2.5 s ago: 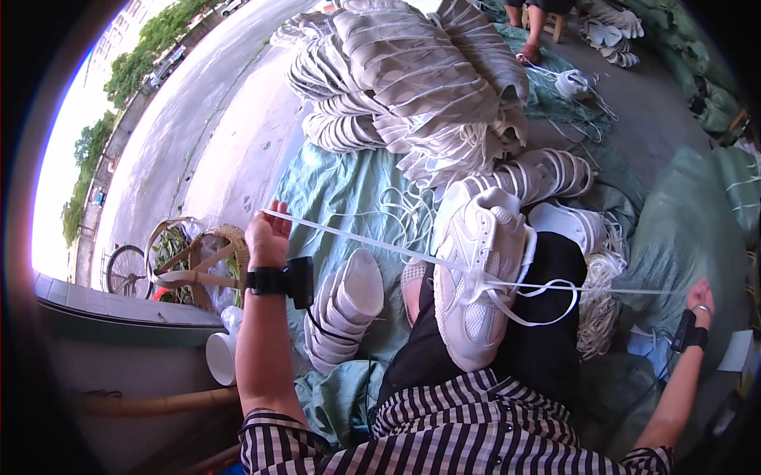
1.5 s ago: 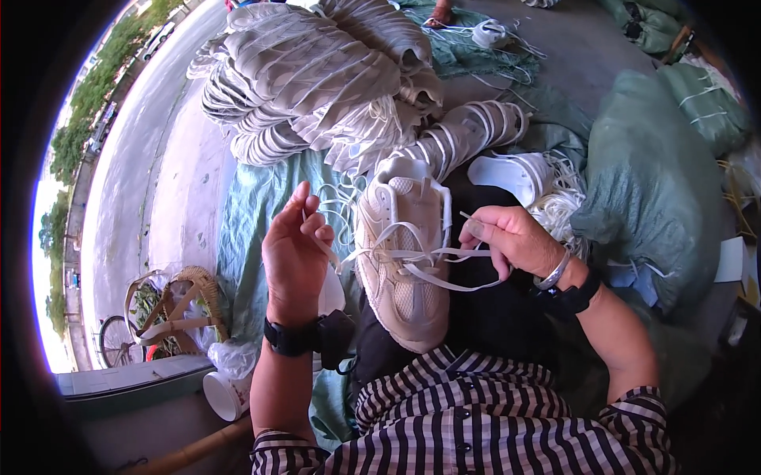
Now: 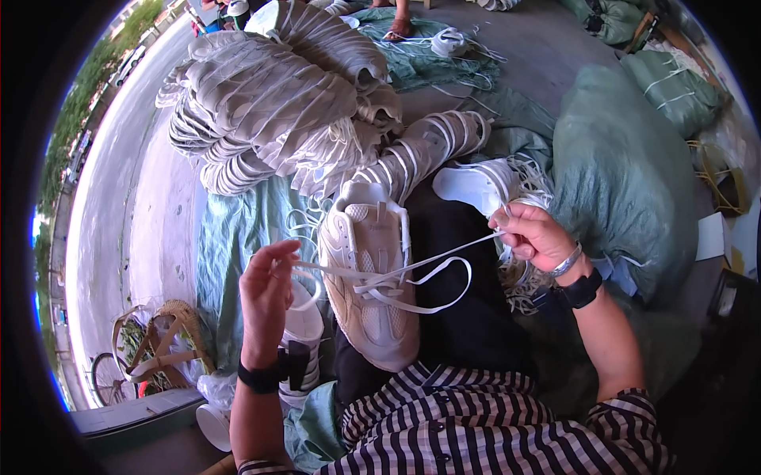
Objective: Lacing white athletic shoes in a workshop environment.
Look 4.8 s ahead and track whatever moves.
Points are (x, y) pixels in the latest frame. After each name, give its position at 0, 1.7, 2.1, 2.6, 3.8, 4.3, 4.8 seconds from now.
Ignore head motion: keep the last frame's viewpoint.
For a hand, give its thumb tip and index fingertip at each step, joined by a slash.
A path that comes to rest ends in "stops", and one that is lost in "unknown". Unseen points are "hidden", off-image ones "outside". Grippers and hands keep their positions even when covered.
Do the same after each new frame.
left hand: (290, 260)/(297, 244) (349, 275)/(341, 274) (271, 234)/(278, 234) (171, 257)/(176, 245) (310, 274)/(321, 260) (329, 281)/(338, 278) (349, 279)/(355, 290)
right hand: (501, 215)/(494, 224) (458, 325)/(455, 319) (446, 264)/(445, 263) (429, 264)/(417, 258) (426, 270)/(428, 269) (417, 268)/(421, 265) (396, 286)/(401, 282)

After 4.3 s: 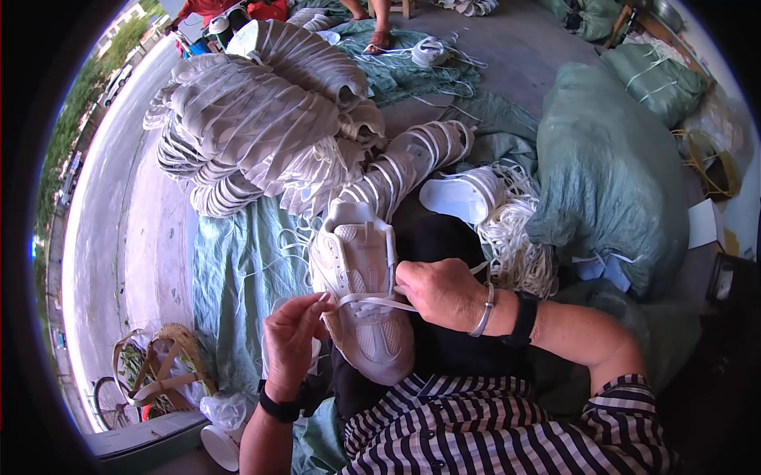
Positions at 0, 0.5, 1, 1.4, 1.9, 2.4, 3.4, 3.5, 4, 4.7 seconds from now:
flat white shoelace: (369, 304) (365, 304) (373, 304) (374, 304) (371, 310) (376, 310) (380, 304) (373, 307) (360, 290) (370, 301)
left hand: (319, 304)/(327, 300) (338, 301)/(345, 311) (337, 295)/(343, 307) (346, 296)/(338, 301) (341, 299)/(347, 282) (349, 290)/(355, 288) (362, 261)/(367, 264) (350, 271)/(350, 265) (169, 282)/(175, 278) (324, 304)/(330, 301)
right hand: (404, 285)/(407, 282) (384, 305)/(388, 300) (422, 349)/(423, 345) (427, 341)/(425, 334) (406, 281)/(397, 276) (399, 283)/(395, 275) (416, 285)/(414, 276) (403, 301)/(389, 287) (535, 174)/(529, 183) (430, 282)/(427, 283)

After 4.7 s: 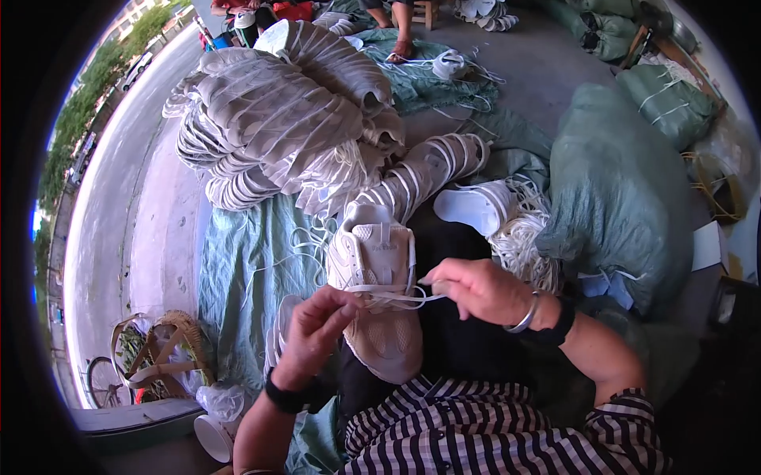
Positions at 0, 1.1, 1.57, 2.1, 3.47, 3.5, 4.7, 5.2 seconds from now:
flat white shoelace: (384, 297) (381, 294) (377, 293) (378, 294) (379, 295) (379, 295) (373, 293) (369, 304)
left hand: (339, 297)/(345, 295) (331, 271)/(331, 272) (327, 269)/(329, 263) (277, 279)/(280, 273) (336, 287)/(342, 288) (337, 288)/(343, 288) (352, 287)/(375, 260) (367, 281)/(369, 276)
right hand: (443, 283)/(440, 284) (416, 300)/(418, 290) (400, 293)/(401, 294) (447, 298)/(443, 299) (422, 284)/(418, 277) (420, 283)/(417, 276) (405, 273)/(395, 267) (403, 281)/(400, 275)

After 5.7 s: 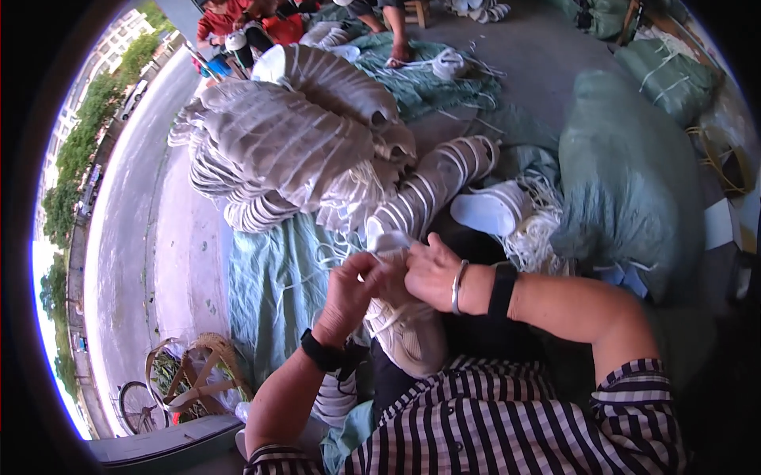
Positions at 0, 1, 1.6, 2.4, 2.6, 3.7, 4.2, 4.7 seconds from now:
flat white shoelace: (395, 316) (408, 309) (411, 309) (440, 291) (436, 293) (409, 306) (403, 307) (413, 310)
left hand: (387, 269)/(387, 275) (388, 290)/(388, 286) (386, 295)/(386, 291) (410, 296)/(417, 290) (407, 289)/(408, 282) (391, 284)/(396, 272) (390, 293)/(392, 289) (413, 296)/(410, 287)
right hand: (435, 273)/(433, 268) (433, 275)/(430, 278) (427, 279)/(425, 283) (437, 248)/(433, 247) (435, 250)/(432, 251) (426, 282)/(427, 278) (423, 288)/(423, 288) (420, 289)/(419, 286)

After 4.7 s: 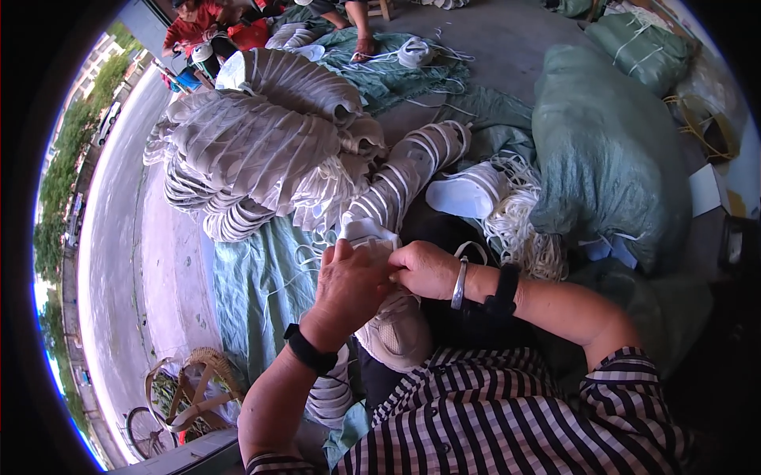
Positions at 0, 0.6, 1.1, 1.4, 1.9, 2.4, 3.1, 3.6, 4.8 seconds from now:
white athletic shoe upper: (383, 296) (376, 294) (381, 291) (381, 291) (369, 284) (371, 286) (370, 285) (376, 289) (376, 289)
flat white shoelace: (388, 299) (397, 293) (386, 289) (384, 287) (377, 290) (373, 292) (375, 291) (370, 287) (399, 248)
left hand: (386, 285)/(382, 276) (343, 289)/(361, 322) (199, 321)/(207, 311) (281, 287)/(287, 279) (429, 336)/(439, 303) (461, 332)/(453, 281) (455, 307)/(445, 298) (453, 305)/(446, 297) (416, 283)/(415, 273)
right hand: (393, 278)/(392, 275) (393, 278)/(400, 275) (536, 179)/(530, 173) (432, 207)/(424, 205) (378, 238)/(379, 236) (376, 232)/(375, 230) (368, 235)/(373, 233) (347, 226)/(357, 233) (391, 177)/(383, 193)

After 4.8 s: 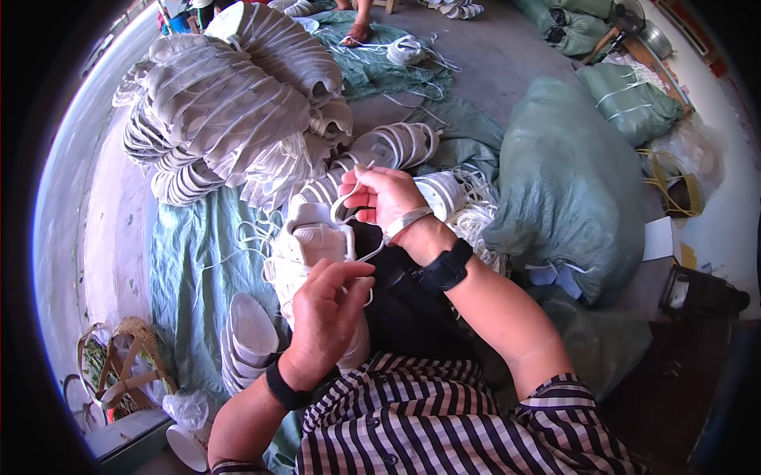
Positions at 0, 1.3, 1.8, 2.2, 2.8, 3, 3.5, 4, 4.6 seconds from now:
flat white shoelace: (350, 243) (325, 290) (333, 287) (332, 284) (328, 284) (327, 286) (320, 284) (324, 288) (329, 289)
left hand: (364, 284)/(364, 273) (263, 280)/(270, 283) (317, 313)/(311, 297) (291, 308)/(292, 301) (294, 306)/(286, 292) (282, 306)/(278, 304) (174, 257)/(178, 258) (214, 284)/(221, 288) (278, 279)/(287, 281)
right hand: (355, 167)/(343, 182) (370, 296)/(375, 297) (381, 255)/(377, 269) (393, 227)/(384, 241) (475, 218)/(470, 222) (440, 224)/(433, 230) (370, 268)/(360, 264) (439, 244)/(434, 248) (362, 268)/(365, 268)

